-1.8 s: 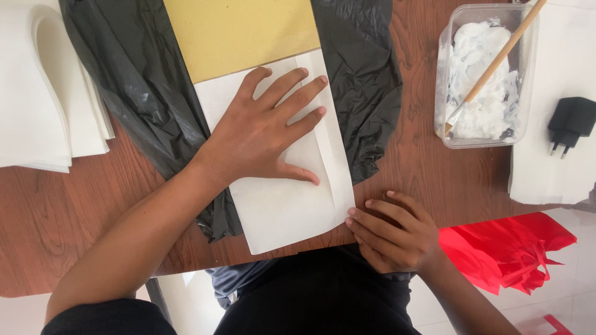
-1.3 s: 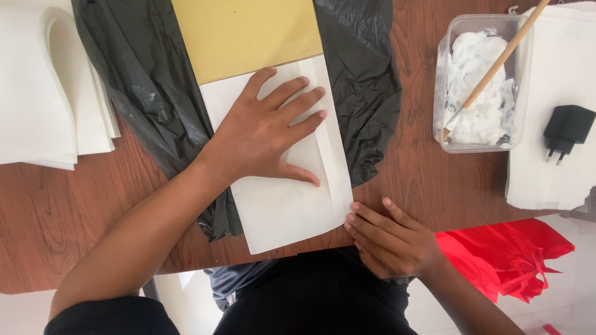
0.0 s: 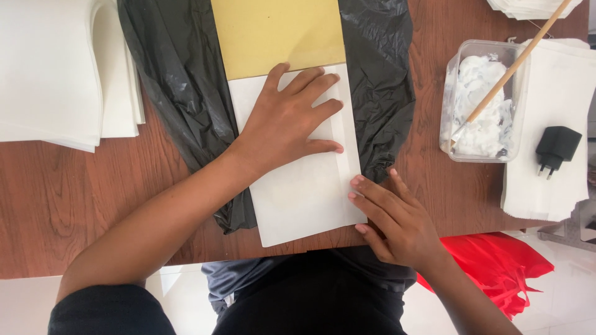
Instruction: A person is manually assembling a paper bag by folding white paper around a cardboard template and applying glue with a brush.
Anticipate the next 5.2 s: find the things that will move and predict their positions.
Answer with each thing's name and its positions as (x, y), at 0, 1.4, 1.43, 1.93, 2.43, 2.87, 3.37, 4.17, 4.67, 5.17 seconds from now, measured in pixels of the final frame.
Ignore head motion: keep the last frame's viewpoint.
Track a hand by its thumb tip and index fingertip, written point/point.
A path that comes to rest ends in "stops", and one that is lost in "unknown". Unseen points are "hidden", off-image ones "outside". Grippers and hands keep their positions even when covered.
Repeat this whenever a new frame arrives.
white paper sheet: (298, 156) (296, 162) (296, 162) (299, 163) (376, 155) (427, 179) (350, 184) (299, 149) (283, 159) (285, 147)
yellow cardboard template: (279, 35) (279, 35) (279, 35) (271, 19) outside (589, 9) outside (274, 5) (277, 35) (275, 50)
black plastic bag: (203, 102) (203, 102) (203, 102) (203, 102) (253, 55) outside (82, 81) (175, 282) stops
left hand: (339, 151)/(332, 110) (322, 106)/(337, 76) (313, 94)/(330, 71) (261, 131)/(224, 86) (262, 131)/(247, 41) outside/(8, 10) (125, 210)/(128, 168) (245, 122)/(243, 95) (255, 131)/(252, 92) (259, 129)/(258, 89)
right hand: (357, 224)/(351, 199) (383, 227)/(374, 200) (395, 220)/(378, 195) (345, 125)/(349, 129) (431, 157)/(437, 136) (484, 190)/(486, 154) (402, 159)/(385, 132) (352, 108)/(353, 75) (332, 118)/(341, 101) (331, 110)/(329, 93)

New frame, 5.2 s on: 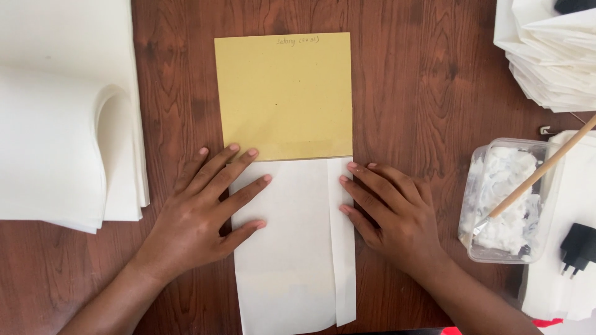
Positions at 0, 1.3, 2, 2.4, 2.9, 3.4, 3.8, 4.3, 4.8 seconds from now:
left hand: (267, 218)/(268, 179) (303, 201)/(336, 180) (329, 213)/(340, 178) (342, 251)/(342, 171) (341, 246)/(342, 168) (350, 264)/(342, 167) (347, 268)/(344, 166) stops
right hand: (344, 200)/(343, 183) (324, 229)/(339, 187) (350, 260)/(353, 243) outside/(349, 305) outside/(345, 316) outside/(343, 313) (339, 327)/(342, 298) outside/(334, 304) outside/(334, 327)

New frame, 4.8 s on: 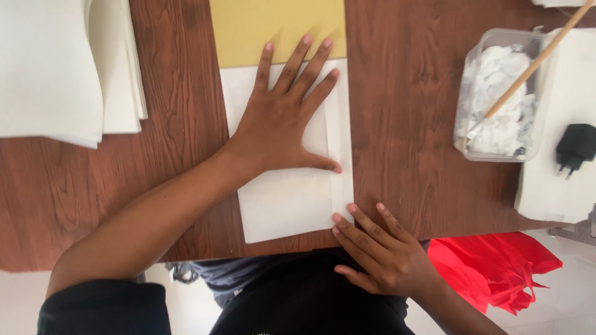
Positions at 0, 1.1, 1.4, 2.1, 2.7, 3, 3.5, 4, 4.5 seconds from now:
white paper sheet: (291, 152) (304, 157) (296, 159) (293, 159) (291, 159) (294, 160) stops
yellow cardboard template: (278, 28) (278, 28) (278, 28) (278, 28) (278, 28) (278, 28) (275, 3) (268, 5) (270, 5)
wooden glue brush: hidden (542, 65) outside outside outside outside outside (579, 144) (356, 102)
left hand: (343, 177)/(336, 72) (310, 117)/(368, 128) (312, 112)/(366, 123) (311, 116)/(356, 127) (318, 139)/(354, 130) (330, 136)/(350, 117) (332, 141)/(322, 93) (327, 137)/(315, 93) (322, 130)/(321, 92)
right hand: (333, 267)/(335, 230) (587, 5)/(576, 28) outside outside outside outside outside outside/(591, 212) (428, 142)/(408, 129)

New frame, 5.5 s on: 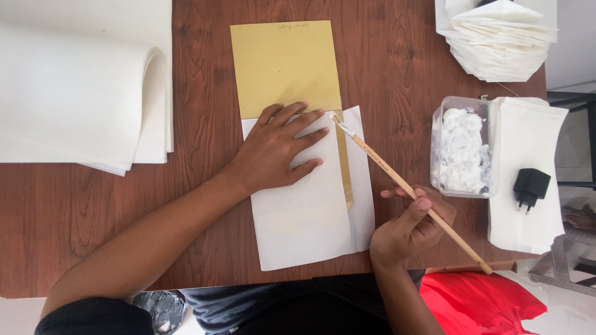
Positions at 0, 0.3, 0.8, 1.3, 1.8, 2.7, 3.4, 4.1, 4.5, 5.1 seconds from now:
wooden glue brush: (408, 190) (399, 192) (389, 196) (385, 196) (389, 207) (394, 211) (401, 252) (415, 232) (422, 233) (443, 172)
left hand: (318, 162)/(325, 135) (318, 162)/(324, 135) (316, 161)/(319, 135) (316, 161)/(318, 135) (316, 161)/(316, 135) (322, 186)/(317, 138) (325, 197)/(313, 138) (326, 203)/(312, 138) stops
right hand: (431, 203)/(420, 194) (413, 199)/(406, 192) (398, 204)/(397, 197) (391, 200)/(392, 194) (395, 208)/(396, 202) (401, 220)/(396, 211) (421, 266)/(403, 259) (423, 228)/(422, 229) (425, 222)/(422, 226) (458, 156)/(444, 173)

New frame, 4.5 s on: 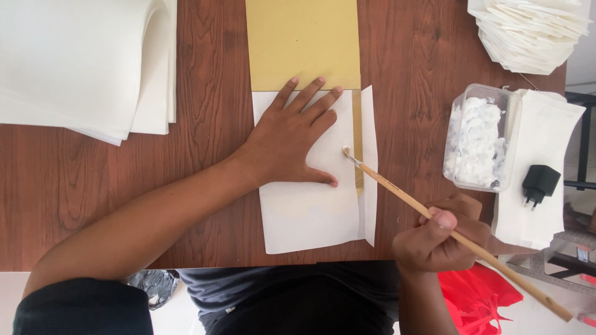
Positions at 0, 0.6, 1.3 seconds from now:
wooden glue brush: (445, 227) (476, 165) (459, 212)
right hand: (452, 216)/(443, 219) (497, 149)/(474, 166) (460, 206)/(442, 207)

